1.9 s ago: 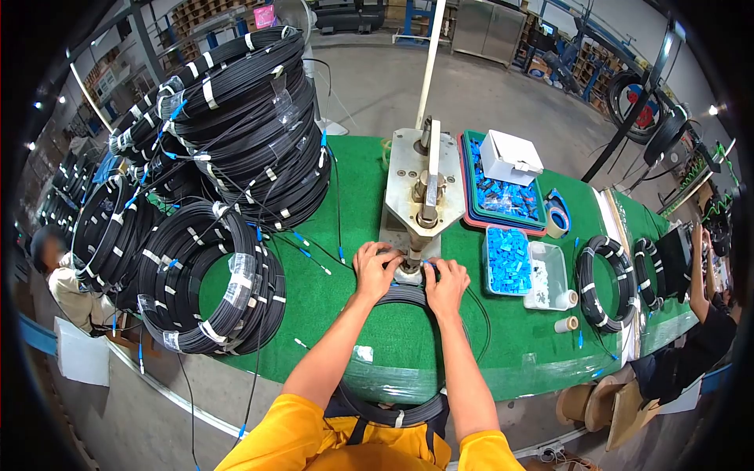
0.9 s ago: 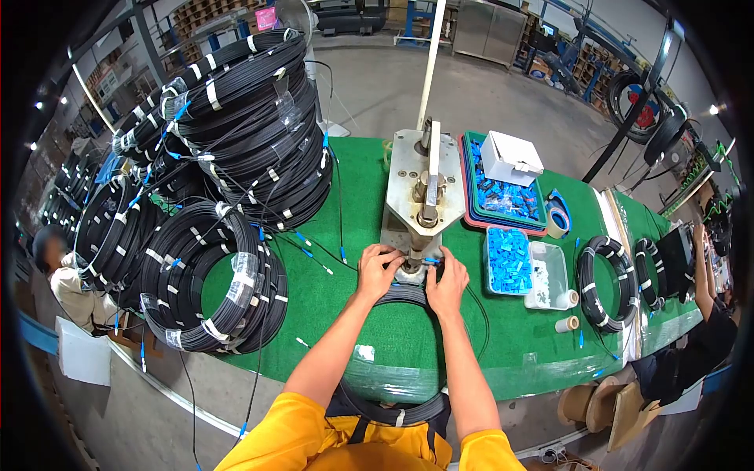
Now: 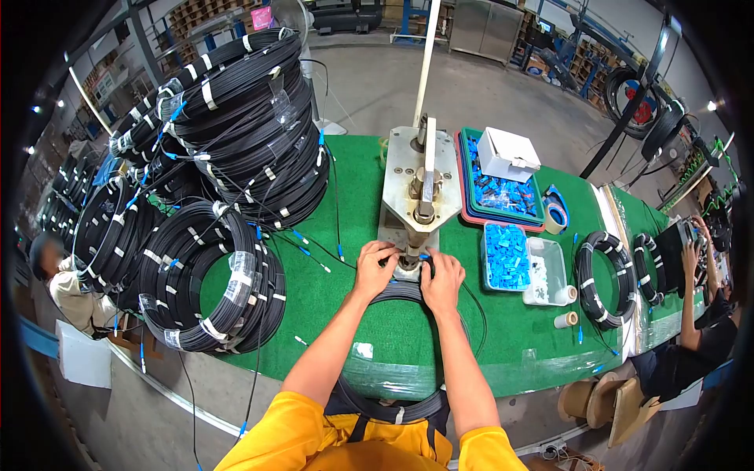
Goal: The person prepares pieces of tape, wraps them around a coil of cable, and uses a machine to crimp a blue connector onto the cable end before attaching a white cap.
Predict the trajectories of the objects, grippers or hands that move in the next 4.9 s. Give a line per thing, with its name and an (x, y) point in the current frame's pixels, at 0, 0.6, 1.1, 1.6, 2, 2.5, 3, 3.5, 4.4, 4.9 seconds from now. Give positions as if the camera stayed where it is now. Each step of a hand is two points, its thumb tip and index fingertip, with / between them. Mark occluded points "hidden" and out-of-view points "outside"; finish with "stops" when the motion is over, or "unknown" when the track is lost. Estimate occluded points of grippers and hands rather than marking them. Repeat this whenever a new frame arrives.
black cable coil with connector ends: (392, 352) (393, 353) (392, 352) (391, 352) (391, 352) (391, 352) (391, 353) (392, 352) (392, 353) (414, 377)
left hand: (397, 257)/(398, 249) (400, 253)/(397, 254) (399, 255)/(397, 254) (393, 252)/(393, 247) (398, 256)/(397, 251) (398, 257)/(397, 253) (392, 254)/(393, 241) (398, 255)/(398, 246) (397, 260)/(398, 258) (428, 294)/(427, 291)
right hand: (425, 265)/(428, 251) (428, 263)/(432, 250) (428, 267)/(431, 252) (427, 268)/(430, 252) (427, 265)/(427, 254) (425, 261)/(427, 257) (430, 263)/(430, 250) (425, 262)/(426, 257) (427, 265)/(429, 260) (452, 305)/(455, 302)

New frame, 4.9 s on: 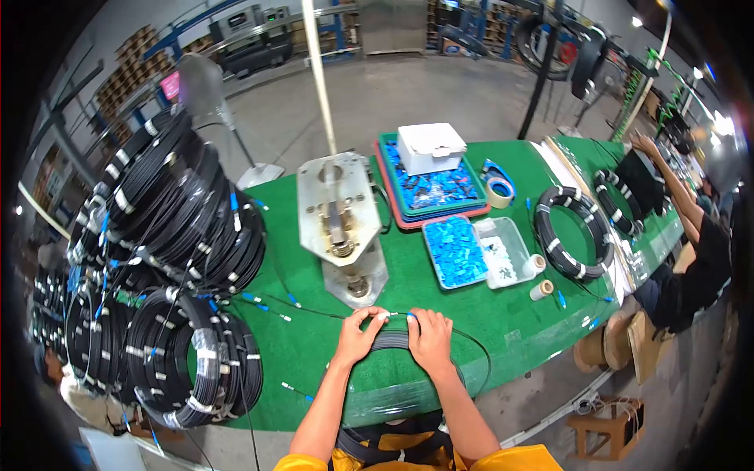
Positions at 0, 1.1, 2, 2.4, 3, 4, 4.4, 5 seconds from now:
black cable coil with connector ends: (395, 398) (412, 360) (411, 362) (409, 371) (397, 400) (389, 405) (385, 399) (388, 397)
blue connector housing: hidden hidden (468, 253) (456, 305) (418, 389) (398, 407) (395, 402) (389, 399)
left hand: (382, 316)/(382, 312) (449, 294)/(454, 289) (446, 293)/(451, 286) (436, 299)/(440, 293) (403, 390)/(400, 384) (391, 409)/(393, 399) (389, 410)/(392, 400) (383, 398)/(378, 397)
right hand: (409, 320)/(412, 315) (450, 308)/(450, 301) (470, 257)/(472, 248) (457, 309)/(463, 301) (413, 394)/(417, 379) (392, 409)/(399, 402) (387, 407)/(393, 395) (380, 406)/(393, 393)

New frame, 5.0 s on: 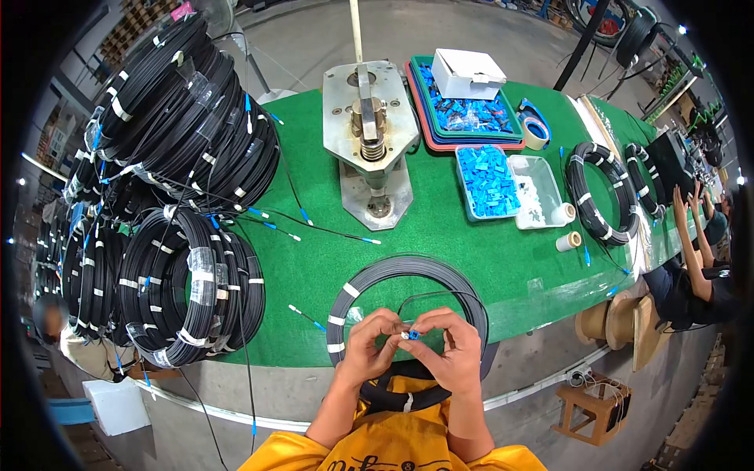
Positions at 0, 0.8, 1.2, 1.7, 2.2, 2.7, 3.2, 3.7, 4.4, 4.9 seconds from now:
left hand: (402, 334)/(397, 332) (405, 333)/(399, 333) (404, 331)/(401, 328) (403, 332)/(403, 327) (401, 328)/(401, 326) (400, 327)/(400, 323) (405, 332)/(409, 326) stops

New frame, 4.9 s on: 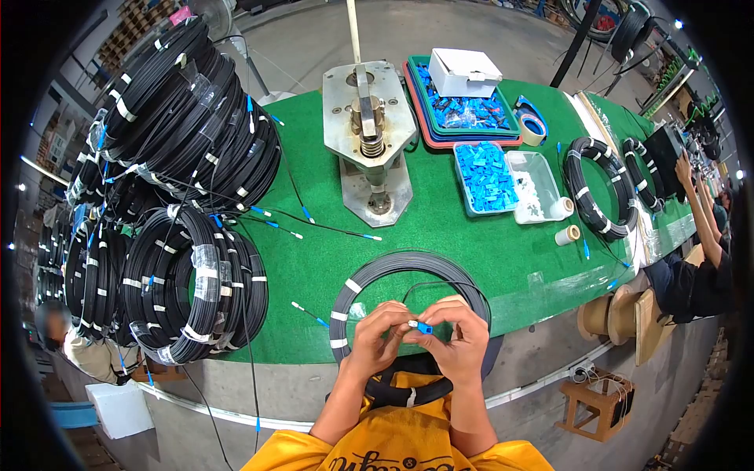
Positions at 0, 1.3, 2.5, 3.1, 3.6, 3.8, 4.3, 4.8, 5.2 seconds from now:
blue connector housing: (424, 329) (430, 305) (430, 302) (357, 299) (362, 297) (363, 299) (369, 300) (374, 306) (379, 307)
left hand: (408, 324)/(410, 319) (411, 323)/(409, 320) (416, 320)/(412, 320) (370, 308)/(379, 302) (369, 307)/(375, 291) (353, 303)/(355, 281) (360, 300)/(367, 291) (364, 307)/(370, 296) (367, 311)/(371, 301)
right hand: (405, 336)/(428, 322) (423, 311)/(429, 300) (427, 311)/(427, 303) (394, 319)/(405, 291) (399, 318)/(402, 308) (399, 319)/(403, 309) (402, 319)/(402, 312) (403, 320)/(407, 313) (406, 320)/(409, 312)

